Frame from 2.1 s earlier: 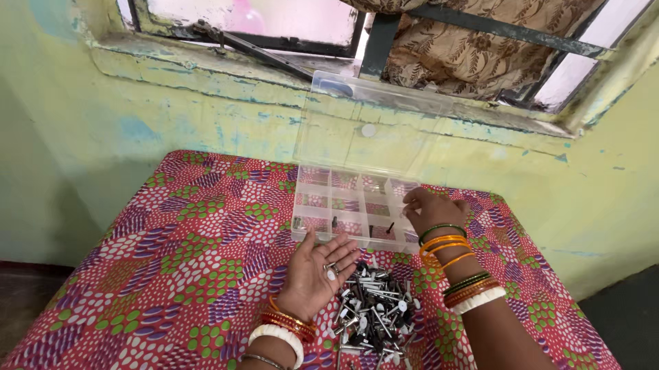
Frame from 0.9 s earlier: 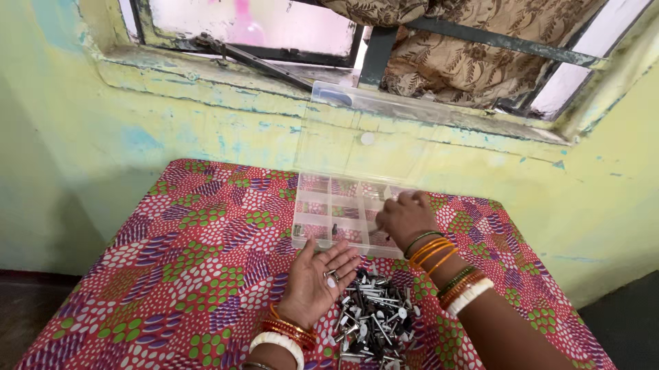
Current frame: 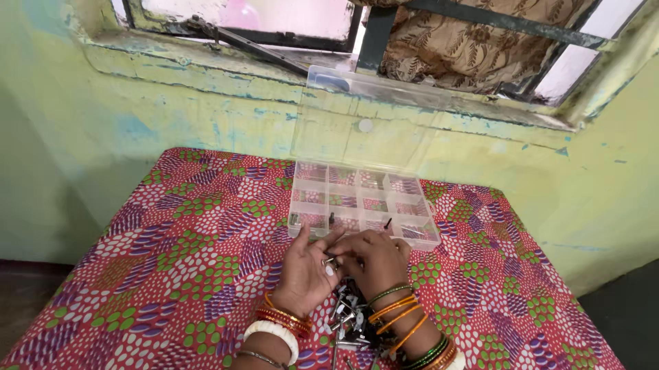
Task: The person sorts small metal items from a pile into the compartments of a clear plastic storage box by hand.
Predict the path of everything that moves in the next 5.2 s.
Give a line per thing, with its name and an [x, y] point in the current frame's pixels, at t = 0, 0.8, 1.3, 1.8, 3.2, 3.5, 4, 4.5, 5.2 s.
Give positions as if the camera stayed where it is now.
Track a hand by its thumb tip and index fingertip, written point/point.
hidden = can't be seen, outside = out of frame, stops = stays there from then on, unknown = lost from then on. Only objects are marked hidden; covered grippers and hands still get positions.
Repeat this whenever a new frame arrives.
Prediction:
silver flat-head nail: [329, 268] [334, 275] [334, 260] [360, 206] hidden hidden hidden hidden hidden
short dark screw: [328, 261] [330, 264] [332, 258] [334, 259] [334, 260] [336, 260] [336, 259] [332, 195] hidden
right hand: [341, 260]/[337, 254] [335, 265]/[334, 258] [340, 252]/[336, 245] [367, 210]/[359, 207] [359, 206]/[355, 202] [348, 252]/[345, 243] [340, 262]/[339, 254] [345, 201]/[338, 192] [301, 190]/[297, 186]

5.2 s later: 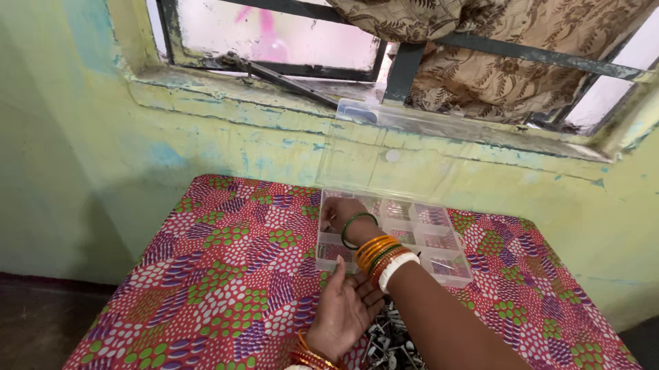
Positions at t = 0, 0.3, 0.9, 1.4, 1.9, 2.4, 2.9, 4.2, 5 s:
pile of nails and screws: [389, 341] [389, 341] [389, 341] [389, 341] [413, 364] [411, 366] [424, 348] [418, 333] [420, 337]
left hand: [338, 258]/[379, 271] [340, 258]/[376, 270] [343, 258]/[378, 271] [358, 269]/[367, 267] [352, 268]/[363, 267] [360, 275]/[367, 274] [397, 293]/[390, 286] outside/[480, 339] outside/[385, 286]
right hand: [331, 220]/[327, 216] [337, 219]/[332, 213] [378, 237]/[369, 232] [419, 302]/[413, 286] outside/[379, 314] outside/[377, 363] [439, 361]/[429, 303] [449, 308]/[446, 286] outside

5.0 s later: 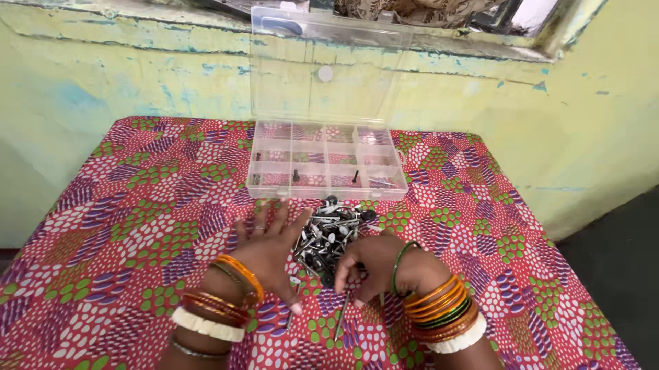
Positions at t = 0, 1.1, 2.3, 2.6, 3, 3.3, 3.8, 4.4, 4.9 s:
left hand: [296, 315]/[304, 206] [291, 283]/[282, 201] [271, 244]/[267, 244] [264, 227]/[264, 226] [331, 263]/[312, 214] [336, 284]/[318, 214] [325, 256]/[326, 221] [313, 236]/[311, 205] [315, 227]/[310, 203]
right hand: [361, 311]/[341, 294] [353, 289]/[351, 280] [351, 242]/[352, 234] [384, 260]/[379, 221] [374, 276]/[364, 218] [361, 274]/[352, 211] [345, 257]/[340, 220] [360, 219]/[350, 203] [355, 219]/[346, 209]

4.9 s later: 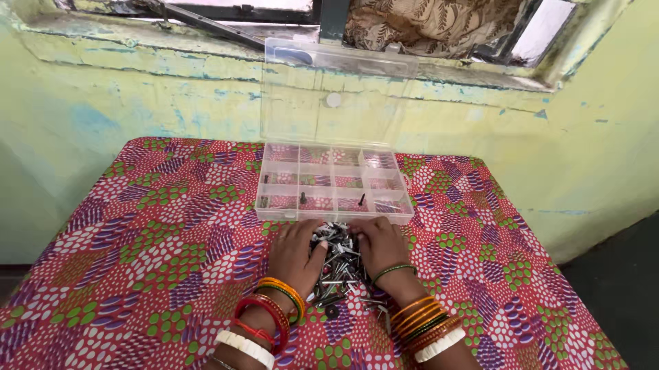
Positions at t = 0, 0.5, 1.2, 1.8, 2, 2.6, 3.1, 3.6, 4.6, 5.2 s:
pile of nails and screws: [338, 261] [337, 272] [321, 263] [348, 264] [340, 263] [324, 266] [323, 265] [317, 261] [328, 261] [332, 262]
left hand: [322, 244]/[319, 221] [324, 245]/[319, 221] [395, 336]/[392, 314] [346, 256]/[338, 231] [330, 239]/[314, 217] [289, 215]/[303, 211] [292, 218]/[299, 211] [259, 206]/[281, 204] [306, 285]/[314, 236] [320, 265]/[331, 230]
right hand: [363, 237]/[353, 226] [356, 252]/[337, 245] [391, 226]/[383, 217] [387, 235]/[379, 224] [366, 241]/[356, 231] [345, 309]/[342, 234] [343, 291]/[350, 229] [332, 288]/[333, 238] [359, 293]/[352, 250] [346, 258]/[345, 239]

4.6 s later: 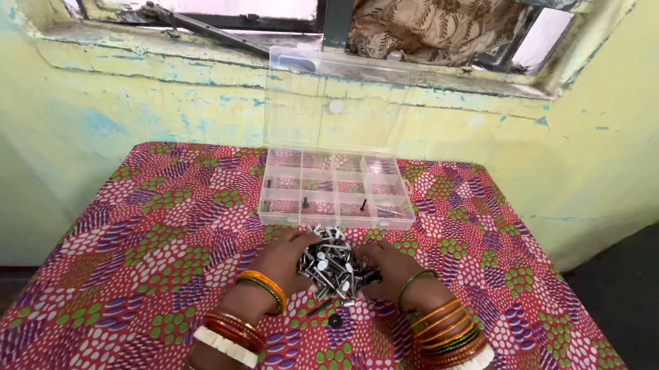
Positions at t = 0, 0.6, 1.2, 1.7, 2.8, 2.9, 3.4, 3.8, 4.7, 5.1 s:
pile of nails and screws: [332, 264] [336, 264] [328, 260] [323, 263] [323, 268] [323, 267] [326, 270] [329, 263] [333, 285] [333, 285]
left hand: [309, 288]/[318, 239] [323, 268]/[335, 234] [303, 228]/[300, 218] [296, 216]/[303, 210] [294, 299]/[289, 272] [295, 295]/[290, 271] [295, 271]/[304, 255] [314, 241]/[316, 222] [279, 213]/[297, 205] [299, 217]/[336, 226]
right hand: [362, 296]/[356, 253] [349, 262]/[348, 242] [334, 288]/[345, 237] [342, 282]/[352, 233] [339, 298]/[345, 238] [344, 309]/[346, 235] [349, 320]/[345, 237] [345, 281]/[343, 244] [360, 247]/[357, 232] [351, 245]/[350, 234]

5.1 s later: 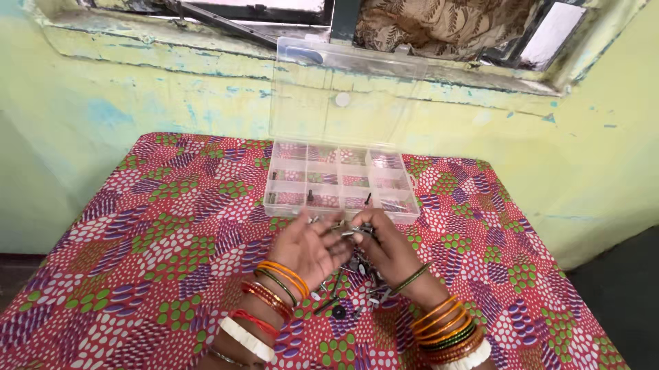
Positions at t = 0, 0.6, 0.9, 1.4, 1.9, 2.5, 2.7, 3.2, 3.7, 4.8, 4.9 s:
pile of nails and screws: [350, 275] [350, 275] [350, 275] [350, 275] [350, 275] [333, 257] [336, 252] [332, 249] [336, 264] stops
handful of nails and screws: [352, 230] [337, 247] [316, 234] [298, 226] [299, 227] [298, 228] [293, 223] [286, 221] [292, 223] [325, 238] [327, 240]
left hand: [304, 208]/[341, 218] [312, 212]/[345, 223] [290, 204]/[325, 209] [266, 200]/[299, 198] [272, 202]/[303, 199] [269, 203]/[300, 200] [260, 200]/[291, 193] [252, 200]/[281, 193] [254, 199]/[287, 195] [291, 203]/[337, 209] [293, 204]/[340, 212]
right hand: [356, 237]/[355, 226] [351, 230]/[343, 227] [372, 217]/[366, 207] [363, 242]/[363, 222] [392, 266]/[395, 280] [354, 263]/[347, 258] [345, 315]/[347, 319] [332, 302]/[320, 301] [389, 233]/[387, 223] [344, 240]/[337, 229] [345, 241]/[338, 230]

